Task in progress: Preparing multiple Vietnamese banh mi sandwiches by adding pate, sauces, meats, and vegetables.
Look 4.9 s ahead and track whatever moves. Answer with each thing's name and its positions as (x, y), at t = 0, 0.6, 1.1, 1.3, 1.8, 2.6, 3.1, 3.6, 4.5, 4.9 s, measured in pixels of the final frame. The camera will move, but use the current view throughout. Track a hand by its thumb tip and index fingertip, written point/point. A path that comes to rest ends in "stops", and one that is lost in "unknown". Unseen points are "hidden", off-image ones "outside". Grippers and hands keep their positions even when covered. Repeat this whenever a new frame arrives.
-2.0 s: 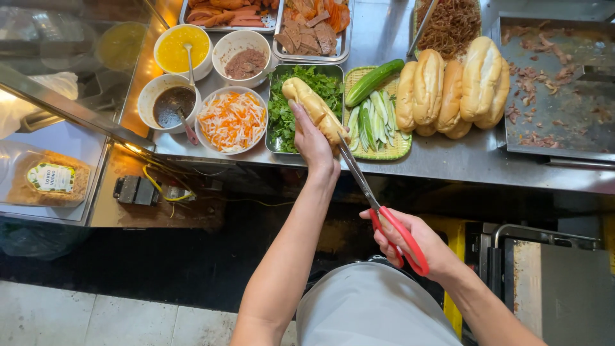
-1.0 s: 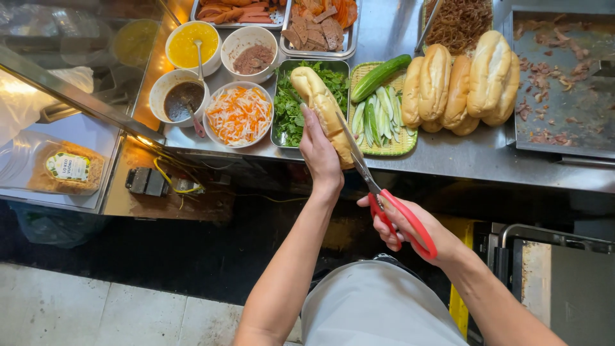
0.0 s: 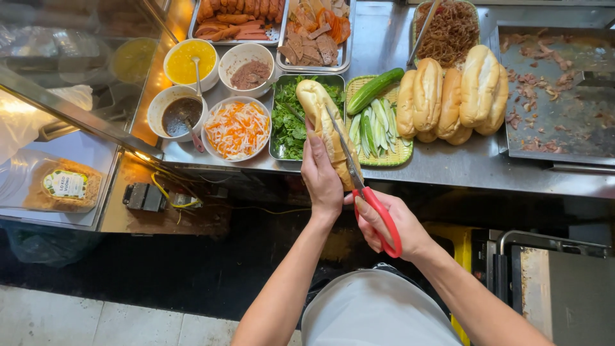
baguette roll: (329, 133) (336, 139) (327, 159) (348, 165) (337, 151) (252, 167) (214, 121) (153, 124) (152, 112) (153, 111)
red-handled scissors: (360, 188) (361, 171) (459, 182) (457, 165) stops
metal butter spoon: (198, 77) (198, 77) (198, 77) (198, 77) (198, 77) (198, 77) (198, 77) (198, 77) (204, 66) (199, 67)
left hand: (314, 138)/(311, 116) (330, 155)/(318, 127) (315, 158)/(322, 144) (339, 165)/(342, 149) (336, 169)/(321, 145) (258, 197)/(226, 152) (219, 161)/(208, 133) (190, 145)/(134, 129) (185, 134)/(134, 110) (185, 132)/(134, 107)
right hand: (362, 200)/(346, 204) (373, 180)/(348, 193) (463, 200)/(473, 180) (471, 181)/(472, 155) (343, 162)/(351, 127) (268, 191)/(257, 138) (227, 145)/(219, 85) (200, 98)/(204, 79) (219, 57)/(220, 63) (218, 60)/(218, 67)

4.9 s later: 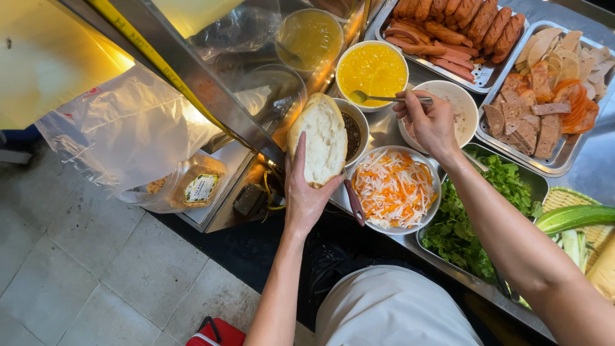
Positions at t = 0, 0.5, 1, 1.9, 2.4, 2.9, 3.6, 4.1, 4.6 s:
baguette roll: (318, 140) (353, 127) (378, 136) (344, 138) (373, 147) (382, 143) (421, 134) (396, 161) (375, 159)
metal butter spoon: (386, 99) (396, 108) (448, 99) (425, 112) stops
metal pate spoon: (471, 159) (471, 159) (471, 159) (452, 147) (448, 141) (449, 142) (478, 155) (480, 120) (438, 132)
left hand: (340, 178)/(301, 130) (366, 170)/(332, 112) (386, 188)/(357, 122) (367, 182)/(324, 129) (390, 191)/(353, 135) (398, 184)/(366, 126) (421, 193)/(399, 121) (402, 211)/(381, 148) (388, 202)/(355, 144)
right hand: (409, 95)/(399, 98) (431, 124)/(419, 120) (469, 111)/(454, 109) (452, 156)/(473, 123) (450, 142)/(444, 136) (486, 144)/(468, 142) (514, 167)/(498, 162) (504, 126)/(492, 120) (454, 131)/(443, 129)

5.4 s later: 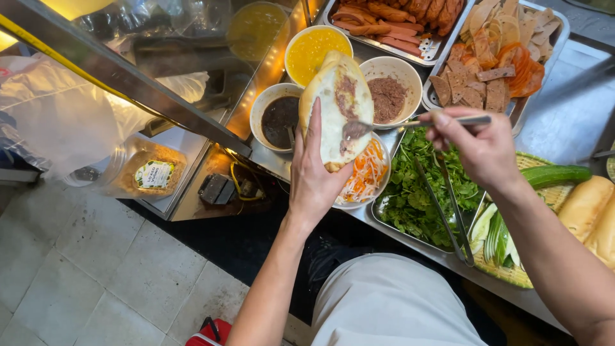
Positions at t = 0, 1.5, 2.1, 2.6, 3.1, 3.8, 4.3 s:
baguette roll: (337, 111) (426, 150) outside outside outside outside outside
metal pate spoon: (408, 124) hidden hidden hidden (405, 112) stops
left hand: (352, 164)/(311, 97) (407, 216)/(405, 148) outside outside outside outside outside
right hand: (438, 121)/(425, 120) (549, 180)/(556, 163) outside outside outside outside outside

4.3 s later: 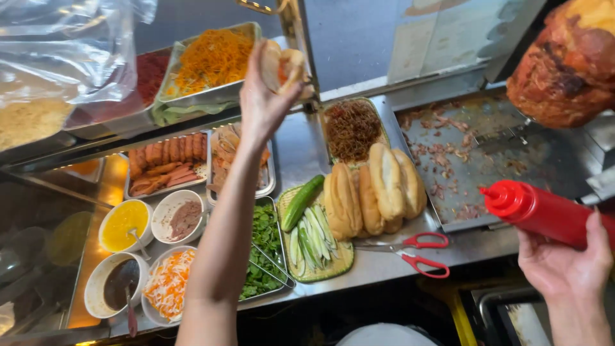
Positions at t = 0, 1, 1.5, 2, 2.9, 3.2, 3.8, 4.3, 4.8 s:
baguette roll: (281, 69) (263, 75) hidden hidden hidden hidden hidden hidden hidden
metal butter spoon: (139, 243) (139, 243) (139, 243) (139, 243) (139, 243) (139, 243) (139, 243) (120, 227) (128, 232)
red squeeze bottle: (548, 215) outside outside hidden hidden hidden hidden hidden hidden
baguette roll: (386, 181) (391, 172) (404, 206) (263, 274) (151, 272) (111, 287) (54, 342) (70, 307) (74, 305)
left hand: (301, 84)/(257, 40) (394, 179)/(378, 162) (387, 218)/(372, 194) (267, 295)/(246, 270) (156, 302)/(144, 281) (142, 301)/(90, 298) outside (101, 320)/(49, 318) (104, 316)/(53, 314)
right hand: (600, 214)/(558, 201) (594, 220)/(562, 211) (418, 200)/(419, 172) (285, 271)/(267, 259) (162, 285)/(147, 235) (118, 286)/(115, 257) (107, 224)/(119, 216) (115, 230)/(119, 225) (131, 226)/(133, 230)

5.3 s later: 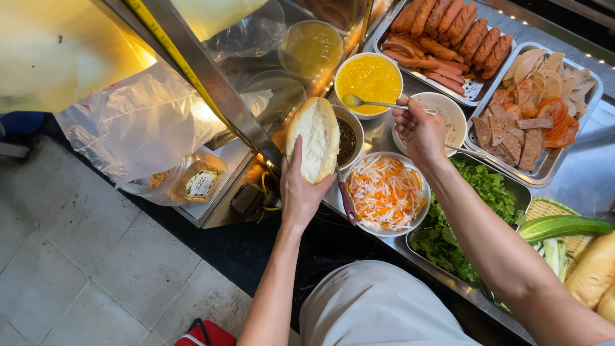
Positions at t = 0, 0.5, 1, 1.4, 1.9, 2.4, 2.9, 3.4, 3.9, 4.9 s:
metal butter spoon: (384, 105) (365, 184) (359, 167) (370, 103) stops
metal pate spoon: (461, 150) (461, 150) (461, 150) (461, 150) (439, 137) (429, 143) (440, 133) (452, 165) (491, 118) hidden
baguette roll: (313, 140) (323, 123) (322, 128) (336, 136) (353, 138) (356, 139) (394, 133) (399, 123) (404, 148) (450, 160)
left hand: (333, 177)/(297, 133) (341, 170)/(305, 115) (342, 173)/(303, 118) (351, 179)/(317, 126) (365, 184)/(335, 129) (370, 183)/(338, 130) (400, 180)/(377, 117) (401, 181)/(376, 110) (401, 203)/(388, 136) (450, 221)/(425, 147)
right hand: (412, 103)/(400, 103) (392, 209)/(383, 200) (386, 187)/(376, 177) (388, 138)/(401, 107) (442, 133)/(442, 129) (429, 148)/(426, 144) (460, 155)/(450, 146) (483, 168)/(470, 163) (521, 118)/(503, 116) (461, 160)/(472, 143)

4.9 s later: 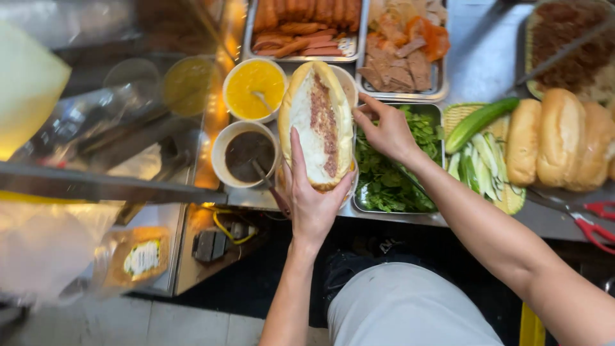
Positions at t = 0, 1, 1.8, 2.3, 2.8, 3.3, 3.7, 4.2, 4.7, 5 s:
baguette roll: (317, 125) outside outside outside outside outside outside outside hidden hidden
baguette roll: hidden outside outside outside outside outside outside outside outside (607, 176)
left hand: (352, 174)/(288, 127) outside outside outside outside outside outside outside outside (580, 202)/(601, 183)
right hand: (356, 113)/(359, 93) outside outside outside outside outside outside outside outside outside

